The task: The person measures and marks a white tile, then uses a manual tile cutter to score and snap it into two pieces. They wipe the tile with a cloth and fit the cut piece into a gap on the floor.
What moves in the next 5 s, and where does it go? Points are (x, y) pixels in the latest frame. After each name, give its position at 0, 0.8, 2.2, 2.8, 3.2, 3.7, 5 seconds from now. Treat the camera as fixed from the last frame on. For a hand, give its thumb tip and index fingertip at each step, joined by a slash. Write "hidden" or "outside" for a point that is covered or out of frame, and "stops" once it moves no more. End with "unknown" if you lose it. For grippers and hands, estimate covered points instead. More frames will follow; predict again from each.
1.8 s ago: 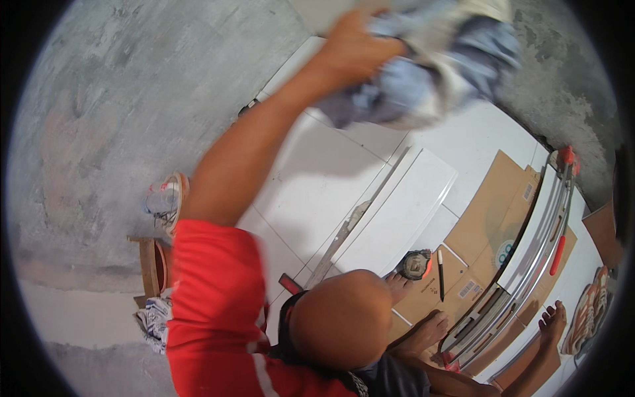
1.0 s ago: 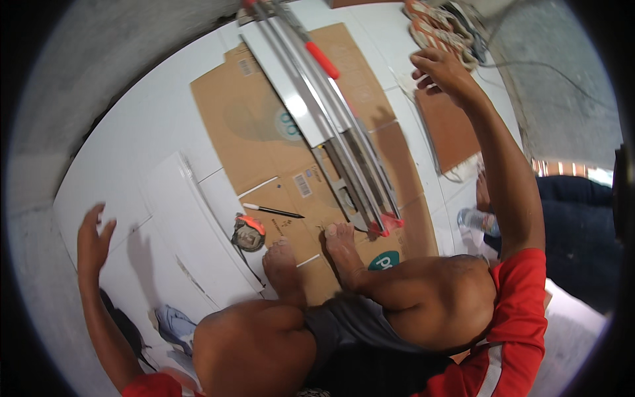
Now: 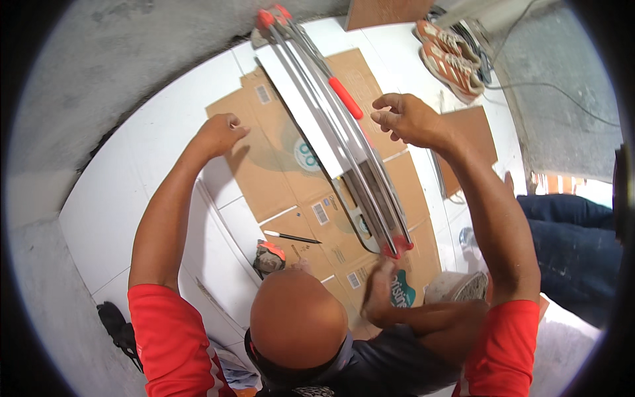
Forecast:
manual tile cutter with red handle: (339, 139) (327, 139) (347, 143) (347, 142) (350, 144) stops
left hand: (246, 130)/(234, 125) (295, 140)/(285, 148) (304, 128)/(296, 133) (291, 119)/(286, 123) (293, 119)/(287, 118) (310, 124)/(283, 110) (323, 150)/(298, 120)
right hand: (376, 118)/(381, 115) (382, 172)/(382, 164) (344, 48)/(347, 63) (343, 36)/(350, 49) stops

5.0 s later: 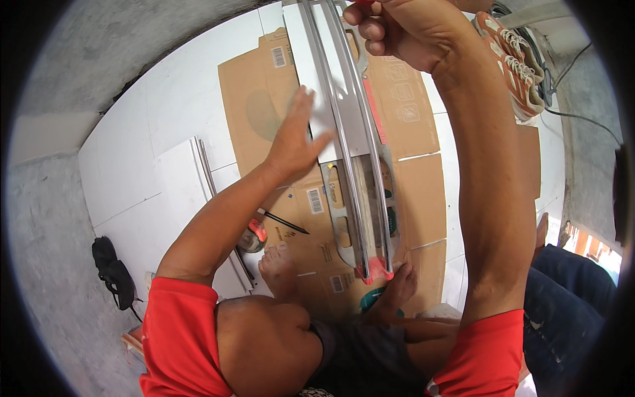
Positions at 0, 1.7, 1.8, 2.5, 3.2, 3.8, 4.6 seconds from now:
left hand: (329, 130)/(307, 92) (338, 164)/(342, 128) (337, 164)/(341, 128) (334, 164)/(343, 139) (335, 162)/(340, 130) stops

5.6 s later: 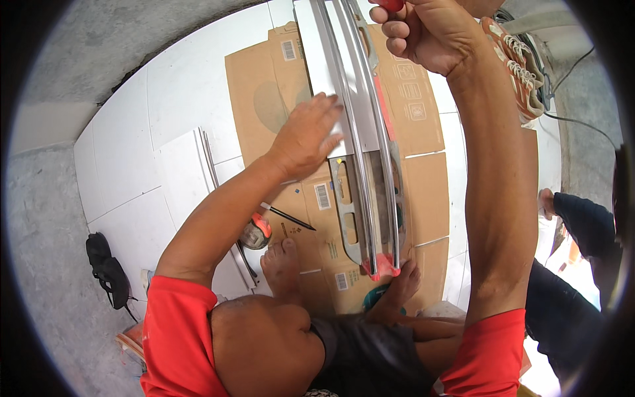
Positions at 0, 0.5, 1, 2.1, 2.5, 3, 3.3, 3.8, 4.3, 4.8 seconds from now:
manual tile cutter with red handle: (359, 121) (352, 96) (351, 81) (350, 85) (350, 86) (350, 86) (350, 88) (352, 89) (353, 100) (362, 113)
left hand: (338, 135)/(335, 103) (329, 7)/outside (329, 14)/(326, 14) (334, 14)/(320, 15) (334, 15)/(321, 17) (334, 16)/(323, 17) (334, 16)/(321, 17) (337, 19)/(323, 21) (351, 72)/(335, 75) (369, 172)/(355, 171)
right hand: outside outside/(376, 12) (370, 47)/(357, 52) (363, 74)/(355, 74) (363, 75)/(355, 74) (363, 74)/(355, 72) (363, 72)/(354, 73) (365, 55)/(355, 72) (384, 171)/(379, 178) (391, 295)/(387, 287)

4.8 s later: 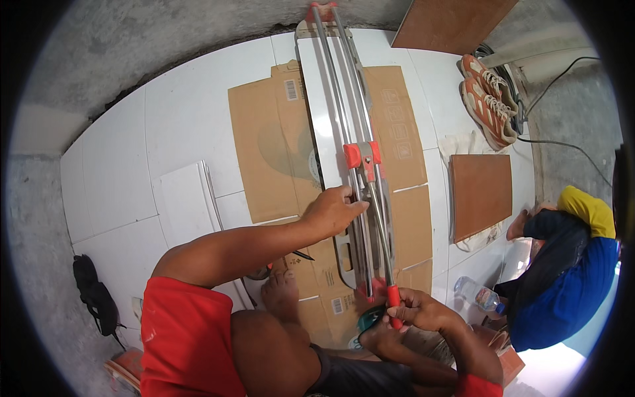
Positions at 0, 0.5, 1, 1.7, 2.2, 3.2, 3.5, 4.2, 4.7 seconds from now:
manual tile cutter with red handle: (361, 154) (359, 153) (359, 153) (361, 159) (362, 164) stops
white rectangular tile: (331, 111) (329, 113) (329, 113) (331, 114) (333, 114) (330, 118) (326, 120) (329, 124) (329, 126)
left hand: (364, 205)/(349, 204) (372, 212)/(355, 201) (373, 222)/(356, 201) (370, 223)/(357, 210) (373, 228)/(358, 213) (371, 227)/(360, 211) (373, 226)/(365, 210) (373, 227)/(361, 206) (371, 225)/(360, 204)
right hand: (389, 312)/(383, 306) (394, 204)/(386, 211) (386, 182)/(379, 181) (377, 235)/(374, 221) (386, 229)/(379, 224) (373, 183)/(369, 186) stops

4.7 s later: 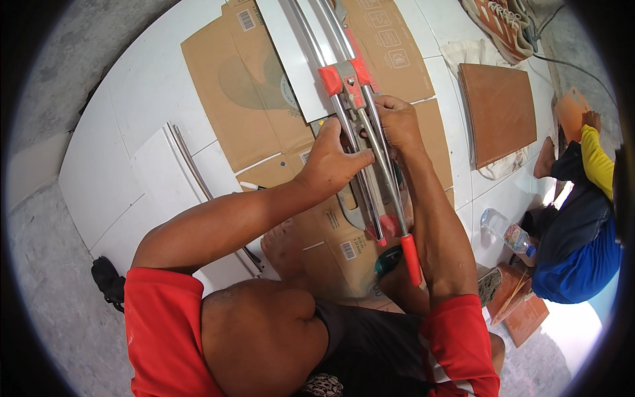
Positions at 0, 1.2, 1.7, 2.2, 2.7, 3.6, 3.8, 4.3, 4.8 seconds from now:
manual tile cutter with red handle: (345, 85) (347, 87) (349, 87) (348, 83) (345, 71) (345, 77) (343, 74) stops
left hand: (371, 153)/(356, 128) (367, 148)/(351, 142) (369, 149)/(351, 143) (354, 136)/(337, 127) (366, 144)/(361, 144) (364, 148)/(356, 146) (363, 148)/(356, 147) (343, 98)/(356, 117) (344, 94)/(354, 119)
right hand: (367, 101)/(364, 103) (408, 271)/(400, 268) (404, 267)/(399, 253) (401, 261)/(405, 235) (409, 259)/(404, 234) (396, 259)/(397, 237) (392, 247)/(395, 221) (396, 237)/(396, 216) (390, 212)/(392, 188)

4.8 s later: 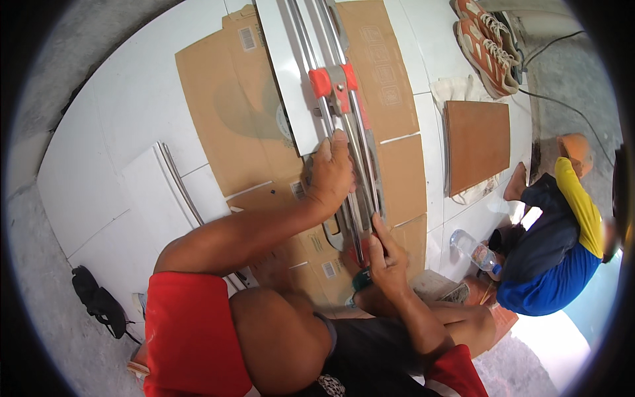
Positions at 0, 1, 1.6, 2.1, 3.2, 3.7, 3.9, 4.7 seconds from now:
white rectangular tile: (303, 71) (303, 71) (303, 71) (303, 71) (303, 71) (303, 71) (303, 71) (290, 65)
narrow white tile strip: hidden hidden hidden hidden hidden (335, 81) (335, 81) (341, 64)
left hand: (338, 130)/(344, 154) (334, 128)/(344, 147) (339, 128)/(345, 149) (337, 126)/(341, 152) (339, 132)/(344, 154) (339, 130)/(344, 151) (338, 130)/(345, 150) (297, 120)/(289, 116)
right hand: (371, 239)/(374, 217) (357, 164)/(358, 139) (345, 87)/(344, 67) (332, 45)/(330, 35) (318, 57)/(323, 50) (328, 57)/(330, 45) (324, 53)/(332, 50) (342, 109)/(358, 92)

